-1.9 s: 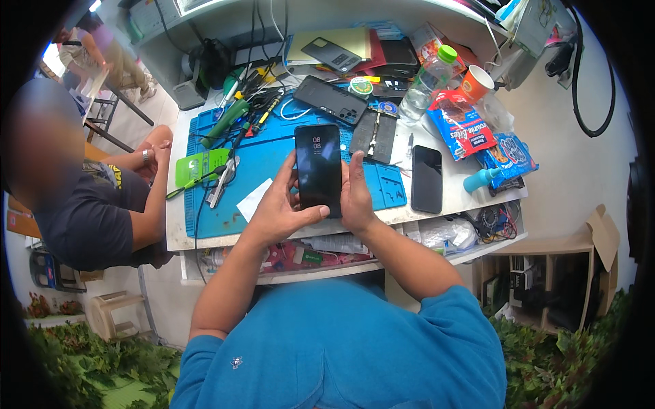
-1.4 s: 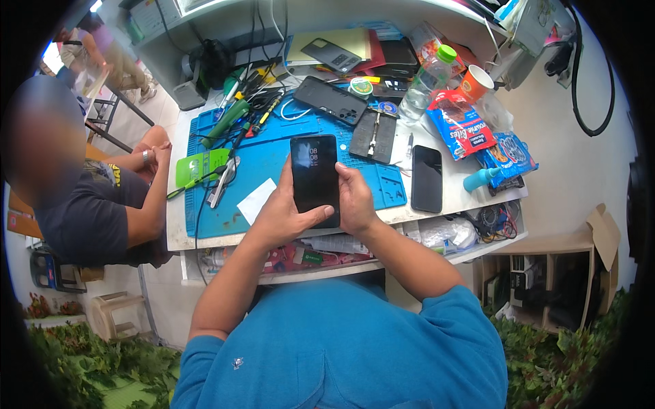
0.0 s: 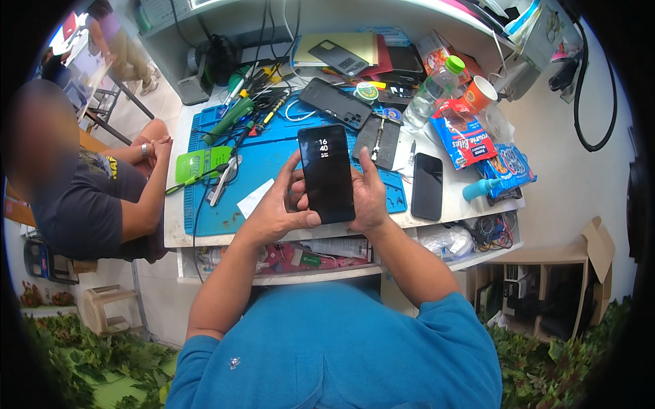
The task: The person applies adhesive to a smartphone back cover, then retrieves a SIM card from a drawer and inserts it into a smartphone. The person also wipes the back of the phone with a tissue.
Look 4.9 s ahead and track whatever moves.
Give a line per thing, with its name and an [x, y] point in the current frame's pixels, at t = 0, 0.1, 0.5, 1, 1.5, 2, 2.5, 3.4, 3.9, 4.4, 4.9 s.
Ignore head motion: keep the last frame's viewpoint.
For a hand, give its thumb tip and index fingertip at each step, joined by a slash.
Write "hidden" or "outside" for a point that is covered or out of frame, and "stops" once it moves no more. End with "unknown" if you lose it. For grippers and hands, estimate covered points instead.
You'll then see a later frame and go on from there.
left hand: [321, 221]/[302, 150] [324, 221]/[300, 148] [331, 222]/[300, 149] [332, 230]/[306, 158] [335, 225]/[307, 159] [298, 212]/[266, 152] [297, 210]/[271, 156] [259, 213]/[253, 204] [231, 225]/[231, 218] [237, 263]/[236, 251] [259, 274]/[255, 266]
right hand: [368, 149]/[309, 158] [374, 149]/[309, 157] [385, 151]/[313, 155] [392, 156]/[316, 158] [380, 157]/[315, 160] [361, 150]/[313, 158] [358, 155]/[314, 162] [320, 189]/[333, 153] [323, 216]/[324, 190] [314, 281]/[316, 277] [321, 310]/[322, 305]

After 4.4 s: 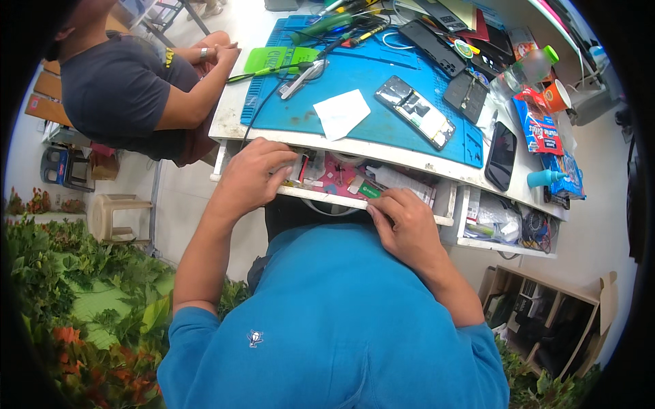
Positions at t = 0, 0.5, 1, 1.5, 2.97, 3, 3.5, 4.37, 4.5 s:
wide white desk drawer: [333, 181] [333, 197] stops
crumpled white tissue: hidden hidden [317, 190] [304, 204] [332, 232] [335, 231] [300, 193] [290, 157] [291, 158]
left hand: [291, 169]/[295, 155] [309, 191]/[307, 181] [297, 174]/[292, 164] [296, 187]/[304, 172] [343, 261]/[355, 199] [345, 262]/[358, 197] [291, 186]/[294, 175] [273, 149]/[287, 137] [274, 150]/[289, 138]
right hand: [374, 211]/[377, 206] [369, 247]/[372, 242] [332, 185]/[327, 181] [328, 180]/[336, 183] [346, 242]/[361, 241] [344, 242]/[359, 241] [410, 149]/[416, 135] [531, 172]/[548, 184] [530, 172]/[543, 184]

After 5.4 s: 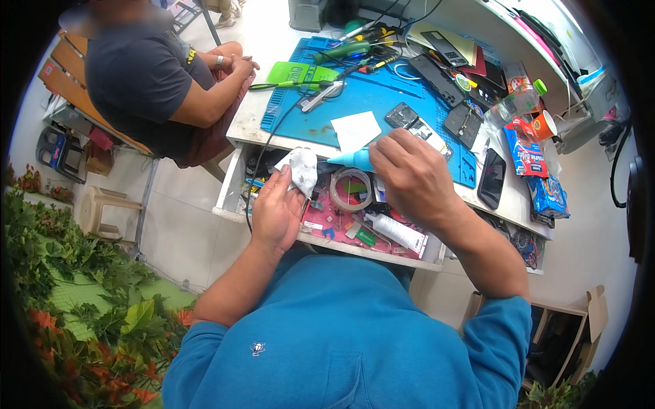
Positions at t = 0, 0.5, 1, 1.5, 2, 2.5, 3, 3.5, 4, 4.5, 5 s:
crumpled white tissue: [300, 169] [293, 167] [296, 171] [280, 165] [283, 152] [263, 160] [263, 148] [332, 123] [327, 119] [329, 119] hidden
small light blue squeeze bottle: [360, 160] [405, 173] [393, 189] [525, 195] stops
black phone back cover: [438, 80] [438, 80] [438, 80] [438, 80] [438, 80] [433, 77] [415, 95] [348, 148] [343, 146] stops
left hand: [282, 168]/[298, 157] [277, 166]/[292, 155] [276, 169]/[295, 157] [258, 161]/[279, 148] [261, 148]/[281, 135] [240, 160]/[259, 143] [238, 147]/[257, 131] [334, 138]/[334, 124] [319, 118]/[321, 116] [326, 122]/[324, 120] [356, 135]/[352, 135]
right hand: [383, 168]/[383, 163] [431, 182]/[426, 167] [416, 196]/[415, 187] [517, 192]/[533, 191] [488, 176]/[499, 176] [439, 106]/[457, 89] [429, 132]/[446, 103] [357, 175]/[370, 138] [358, 178]/[370, 142] [355, 177]/[373, 134] [356, 179]/[380, 120]

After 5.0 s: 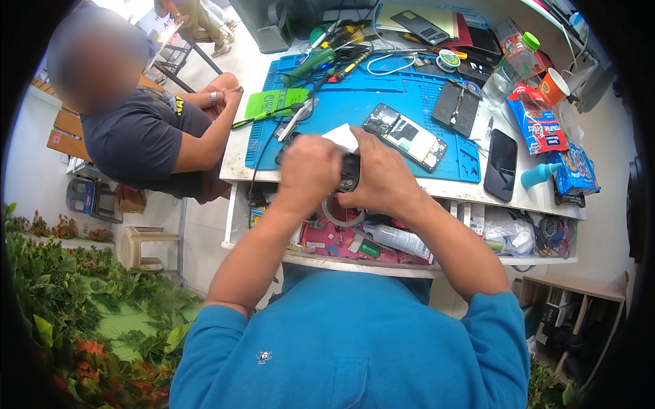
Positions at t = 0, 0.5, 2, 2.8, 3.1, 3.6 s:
crumpled white tissue: hidden hidden [274, 148] [295, 158] [293, 160] [299, 144]
black phone back cover: [323, 164] [299, 156] [329, 162] [314, 152] [309, 142] [313, 149]
left hand: [337, 151]/[334, 151] [355, 168]/[354, 165] [267, 148]/[265, 151] [288, 156]/[289, 151] [287, 160]/[288, 156] [295, 149]/[292, 145]
right hand: [343, 197]/[358, 130] [348, 196]/[357, 132] [343, 193]/[359, 141] [315, 178]/[335, 116] [288, 171]/[307, 122] [295, 176]/[310, 125]

